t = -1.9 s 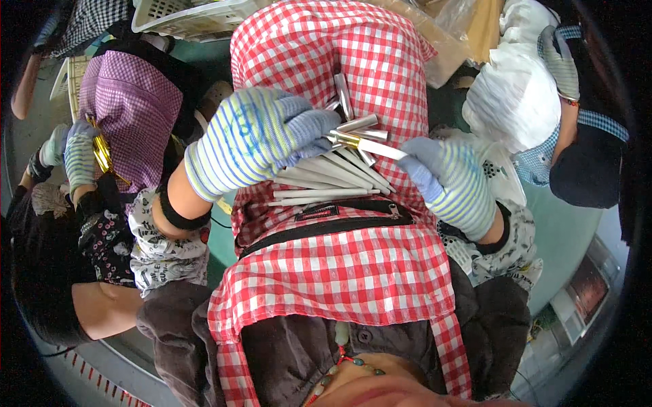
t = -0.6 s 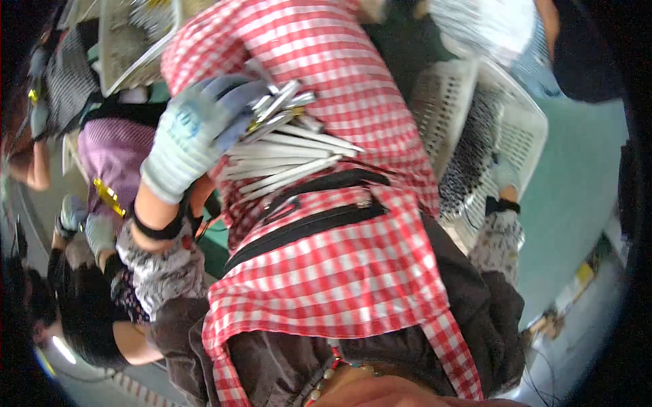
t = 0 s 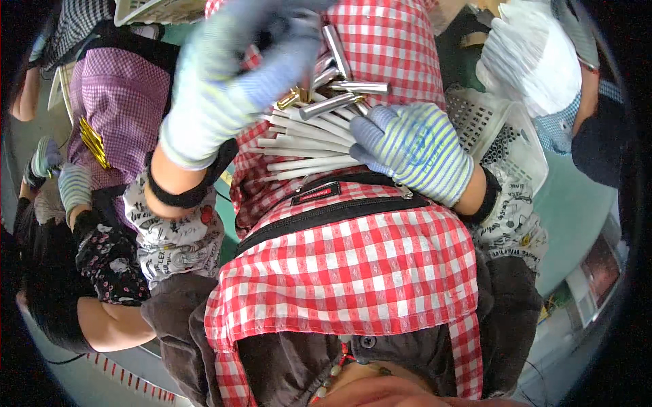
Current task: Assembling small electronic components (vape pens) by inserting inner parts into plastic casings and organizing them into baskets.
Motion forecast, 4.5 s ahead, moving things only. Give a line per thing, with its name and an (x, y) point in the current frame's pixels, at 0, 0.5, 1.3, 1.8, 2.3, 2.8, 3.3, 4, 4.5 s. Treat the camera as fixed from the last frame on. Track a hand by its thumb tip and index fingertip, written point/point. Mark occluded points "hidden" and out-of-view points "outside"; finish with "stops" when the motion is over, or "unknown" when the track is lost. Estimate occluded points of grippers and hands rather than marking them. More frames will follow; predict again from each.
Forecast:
silver tube with gold end: hidden (256, 87) (276, 112) (285, 134) (431, 161) hidden hidden hidden hidden
white plastic rod: (348, 115) (352, 116) (377, 134) (357, 146) hidden hidden hidden hidden hidden
silver tube with gold end: (361, 88) (361, 88) (361, 88) (361, 88) (361, 88) (361, 88) (361, 88) (322, 100) (280, 115)
white plastic rod: hidden hidden hidden hidden hidden hidden hidden (363, 121) (381, 119)
left hand: (296, 48)/(314, 6) (204, 110)/(210, 81) (227, 125)/(243, 96) (268, 146)/(285, 115) (340, 159)/(386, 128) (307, 130)/(338, 108) (269, 107)/(291, 83) (348, 65)/(368, 47) (224, 111)/(243, 90)
right hand: (362, 146)/(364, 124) (399, 136)/(399, 117) (420, 161)/(431, 146) (390, 163)/(398, 167) (472, 143)/(466, 128) (457, 201)/(457, 198) (470, 188)/(474, 183) (387, 136)/(370, 110) (423, 145)/(418, 128)

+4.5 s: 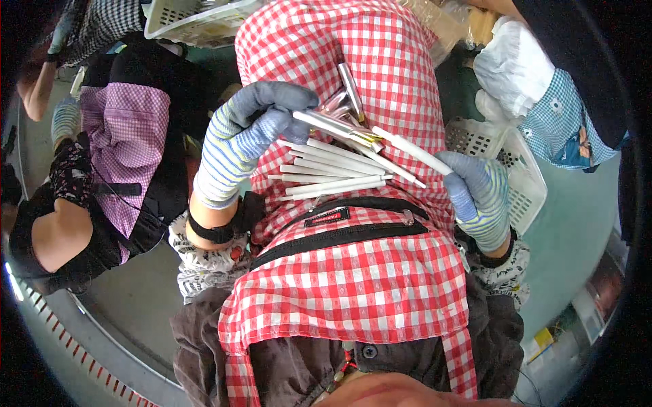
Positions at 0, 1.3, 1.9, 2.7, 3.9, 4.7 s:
silver tube with gold end: (336, 127) (331, 151) (416, 180) hidden hidden hidden
white plastic rod: (413, 151) (388, 167) (440, 182) hidden hidden hidden
silver tube with gold end: (355, 125) (355, 125) (355, 125) (355, 130) (342, 166) (352, 174)
white plastic rod: (389, 165) (389, 165) (389, 165) (389, 165) (456, 178) (415, 178)
left hand: (280, 114)/(299, 100) (313, 166)/(335, 135) (373, 189)/(416, 172) (323, 129)/(346, 107) (339, 184)/(354, 145) (343, 184)/(364, 154)
right hand: (446, 176)/(444, 159) (413, 177)/(416, 177) (455, 193)/(453, 175) (463, 251)/(466, 245) (481, 191)/(464, 177) (449, 185)/(449, 160)

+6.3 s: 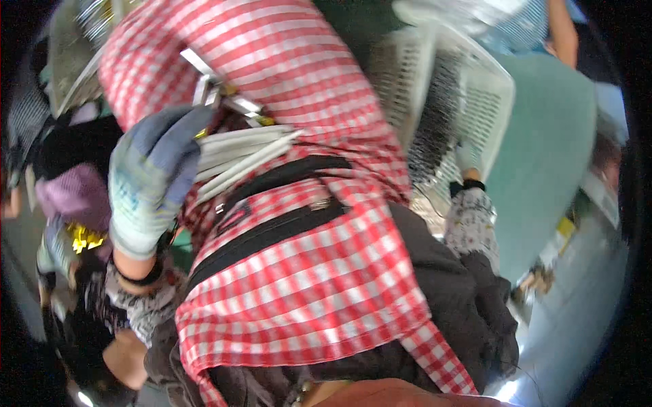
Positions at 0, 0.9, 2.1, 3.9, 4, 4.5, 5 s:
silver tube with gold end: (201, 94) (222, 86) (231, 142) hidden hidden hidden hidden
silver tube with gold end: (204, 67) (204, 67) (204, 67) (204, 67) (203, 70) (202, 86) (202, 102)
left hand: (189, 151)/(202, 116) (220, 120)/(227, 89) (224, 155)/(233, 134) (199, 122)/(217, 93) (200, 100)/(221, 71) (219, 81)/(230, 63) (208, 110)/(208, 87)
right hand: (458, 142)/(458, 136) (258, 146)/(248, 127) (335, 136)/(329, 119) (477, 76)/(475, 64) (451, 66)/(443, 50) (242, 143)/(238, 133) (299, 134)/(277, 110)

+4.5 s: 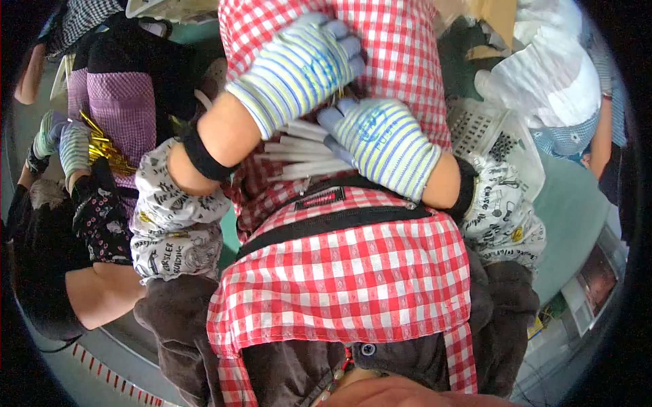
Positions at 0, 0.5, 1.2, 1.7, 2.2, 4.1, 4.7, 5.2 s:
silver tube with gold end: (348, 81) (345, 91) (337, 129) (332, 149) (410, 171) hidden hidden hidden
white plastic rod: hidden (379, 143) (407, 147) (380, 163) hidden hidden hidden hidden
silver tube with gold end: (345, 118) (345, 118) (345, 118) (345, 118) hidden (331, 134) (343, 161) (349, 168)
white plastic rod: hidden hidden hidden hidden hidden (454, 172) (435, 183) (409, 175)
left hand: (336, 76)/(350, 65) (331, 98)/(344, 79) (310, 126)/(329, 98) (299, 137)/(322, 106) (348, 174)/(390, 150) (306, 128)/(314, 113) (322, 154)/(333, 134) (325, 166)/(339, 139)
right hand: (335, 140)/(333, 129) (401, 157)/(397, 131) (427, 165)/(429, 138) (401, 169)/(391, 181) (439, 169)/(438, 159) (438, 169)/(438, 165) (430, 186)/(429, 184) (431, 189)/(429, 163)

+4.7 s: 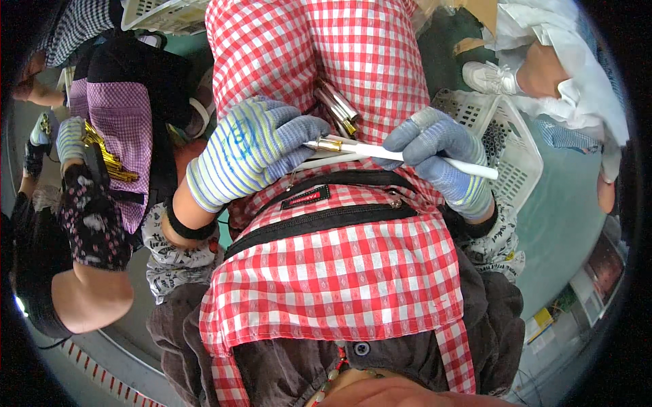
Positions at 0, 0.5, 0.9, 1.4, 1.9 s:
silver tube with gold end: (318, 143) (323, 149) (326, 162) (428, 152) hidden
white plastic rod: (418, 159) (392, 156) (370, 168) hidden hidden
left hand: (300, 140)/(309, 118) (303, 151)/(315, 122) (304, 164)/(318, 132) (341, 167)/(374, 127) (294, 118)/(316, 101)
right hand: (412, 163)/(411, 161) (418, 170)/(412, 141) (394, 170)/(390, 178) (466, 154)/(462, 140) (496, 174)/(500, 173)

